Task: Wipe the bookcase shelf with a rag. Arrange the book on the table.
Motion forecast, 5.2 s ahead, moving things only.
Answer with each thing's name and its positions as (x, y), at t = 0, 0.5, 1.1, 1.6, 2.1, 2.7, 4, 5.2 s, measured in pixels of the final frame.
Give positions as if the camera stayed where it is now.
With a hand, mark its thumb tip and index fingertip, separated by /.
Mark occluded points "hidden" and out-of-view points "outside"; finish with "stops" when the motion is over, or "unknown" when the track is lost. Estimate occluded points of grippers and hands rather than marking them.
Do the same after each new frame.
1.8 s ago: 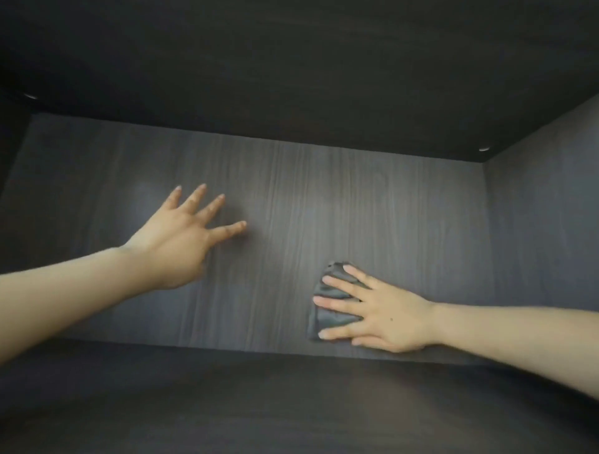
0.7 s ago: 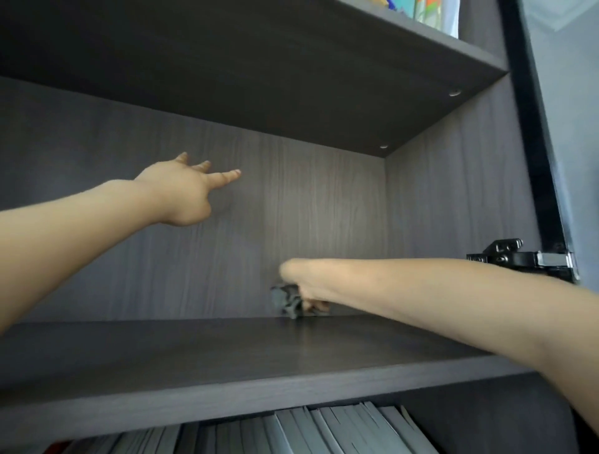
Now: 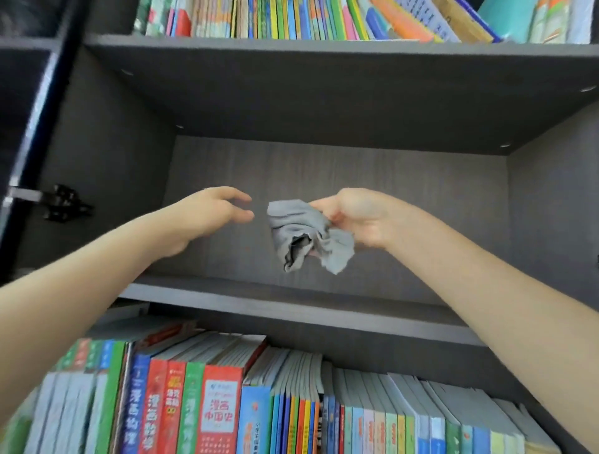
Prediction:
left hand: (253, 217)/(258, 202) (250, 373)/(255, 370) unknown
right hand: (317, 231)/(286, 224) outside/(275, 369) unknown

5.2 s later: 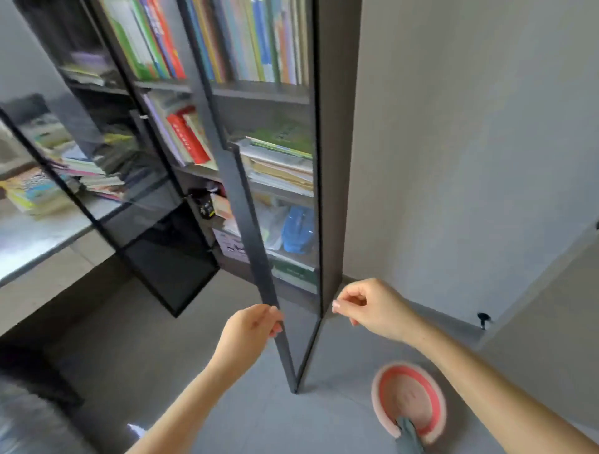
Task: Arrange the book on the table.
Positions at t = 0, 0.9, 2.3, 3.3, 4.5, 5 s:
yellow and blue comic book: hidden outside (4, 172) outside outside outside
book with red-haired girl cover: hidden hidden hidden (6, 181) outside outside
left hand: (271, 308)/(281, 325) outside outside outside outside outside
right hand: (332, 303)/(338, 317) outside outside/(25, 177) outside outside outside

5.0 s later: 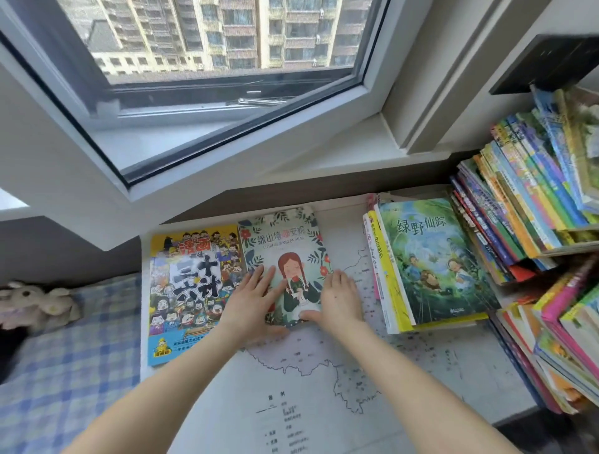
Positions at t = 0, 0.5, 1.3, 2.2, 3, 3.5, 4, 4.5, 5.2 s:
green Wizard of Oz book: (436, 259) (414, 265) (297, 272) (293, 268) stops
yellow diary-writing book: hidden (468, 274) (425, 270) (285, 355) outside outside outside stops
white book with pink 8: hidden hidden (376, 277) (418, 271) (211, 425) (201, 445) (178, 411) stops
purple 365 bedtime stories book: hidden hidden (421, 217) (421, 217) (421, 217) (421, 217) (421, 217) (410, 239) (389, 239)
left hand: (291, 325)/(288, 271) (300, 292)/(286, 273) (256, 272)/(253, 265) (269, 347)/(269, 335) (121, 426)/(148, 441) outside (131, 418)/(118, 422) (316, 298)/(315, 295) (417, 234)/(401, 257)
right hand: (299, 307)/(331, 271) (375, 291)/(410, 280) (397, 300)/(414, 281) (375, 313)/(411, 280) outside outside/(232, 448) (271, 382)/(291, 370) (367, 285)/(414, 256) (414, 281)/(418, 252)

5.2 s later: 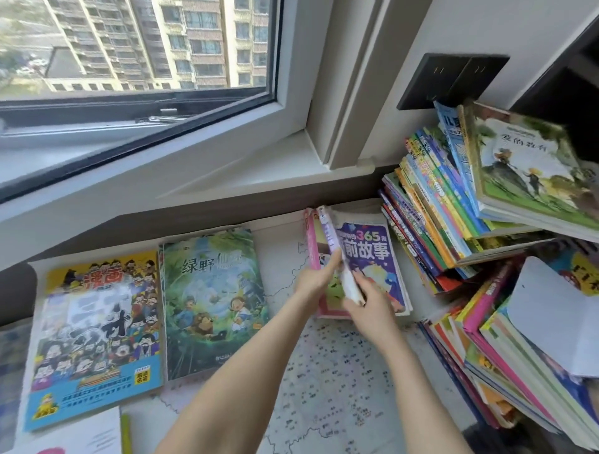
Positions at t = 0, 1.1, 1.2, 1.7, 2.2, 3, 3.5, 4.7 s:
yellow diary-writing book: (125, 432) outside outside outside outside outside stops
white book with pink 8: (80, 440) outside outside outside outside outside stops
purple 365 bedtime stories book: (339, 255) (291, 397) (294, 395) (245, 411) outside hidden hidden hidden
pink-edged 365 bedtime stories book: (367, 267) (183, 420) outside outside outside outside hidden hidden
olive-green book with two figures: (529, 168) (529, 168) (529, 168) (529, 168) (529, 168) (529, 168) (550, 164) (284, 403)
blue psychology comic book: (456, 150) (456, 150) (456, 150) (456, 150) (456, 150) (456, 150) (456, 150) (217, 308)
left hand: (344, 249)/(334, 274) outside outside outside outside (238, 332)/(219, 321) (379, 208)/(363, 215) (258, 389)/(270, 389)
right hand: (343, 299)/(347, 267) outside outside outside outside (393, 317)/(398, 306) (446, 208)/(515, 169) (319, 370)/(324, 358)

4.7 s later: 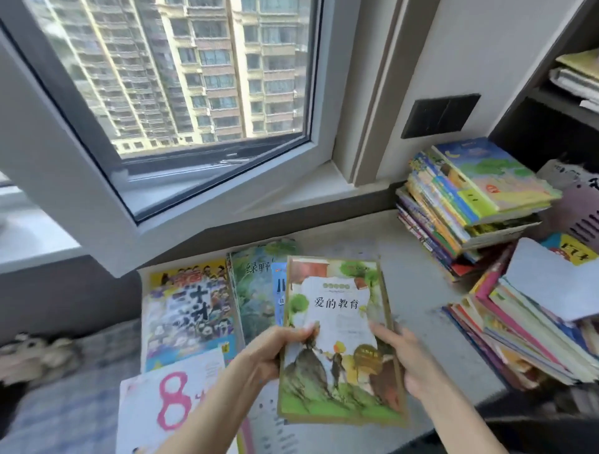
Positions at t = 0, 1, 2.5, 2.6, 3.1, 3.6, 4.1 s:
olive-green book with two figures: (339, 337) (382, 398) (301, 357) (323, 354) (371, 338) (386, 339) (421, 328)
blue psychology comic book: (279, 290) (292, 400) (182, 312) stops
cream Andersen fairy tales book: hidden hidden (249, 357) (255, 362) (275, 366) (280, 368) (327, 405)
left hand: (317, 339)/(325, 339) (258, 376)/(269, 373) (254, 338)/(261, 349) (247, 342)/(257, 348) (235, 351)/(245, 357) (231, 352)/(237, 361) (285, 382)/(296, 382)
right hand: (359, 326)/(362, 324) (403, 366)/(414, 339) (343, 333)/(341, 317) (360, 333)/(358, 319) (404, 317)/(410, 290) (404, 313)/(416, 286) (445, 310)/(461, 274)

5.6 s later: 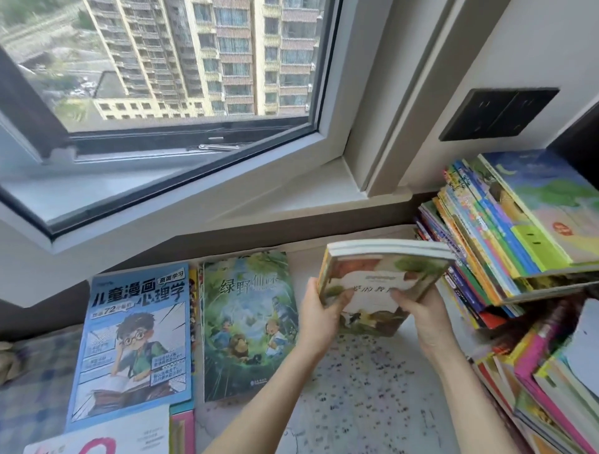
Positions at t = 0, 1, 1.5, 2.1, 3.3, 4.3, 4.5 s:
olive-green book with two figures: (379, 286) (250, 316) stops
small book with moon cover: (552, 204) (552, 204) (537, 208) (400, 266) (365, 356) hidden hidden
small purple and lime book: hidden hidden hidden (591, 213) (358, 296) (353, 291) (353, 291)
bright blue cartoon books: hidden hidden hidden hidden (536, 215) (501, 229) (482, 252)
left hand: (352, 288)/(337, 281) (229, 282)/(236, 261) (372, 252)/(381, 248) (383, 259)/(387, 246) (338, 293)/(333, 296) (514, 220)/(504, 237) (473, 249)/(475, 251)
right hand: (385, 291)/(394, 272) (389, 237)/(410, 227) (499, 254)/(527, 242) (526, 268)/(556, 229) (374, 306)/(377, 302) (502, 321)/(522, 278) (434, 327)/(468, 280)

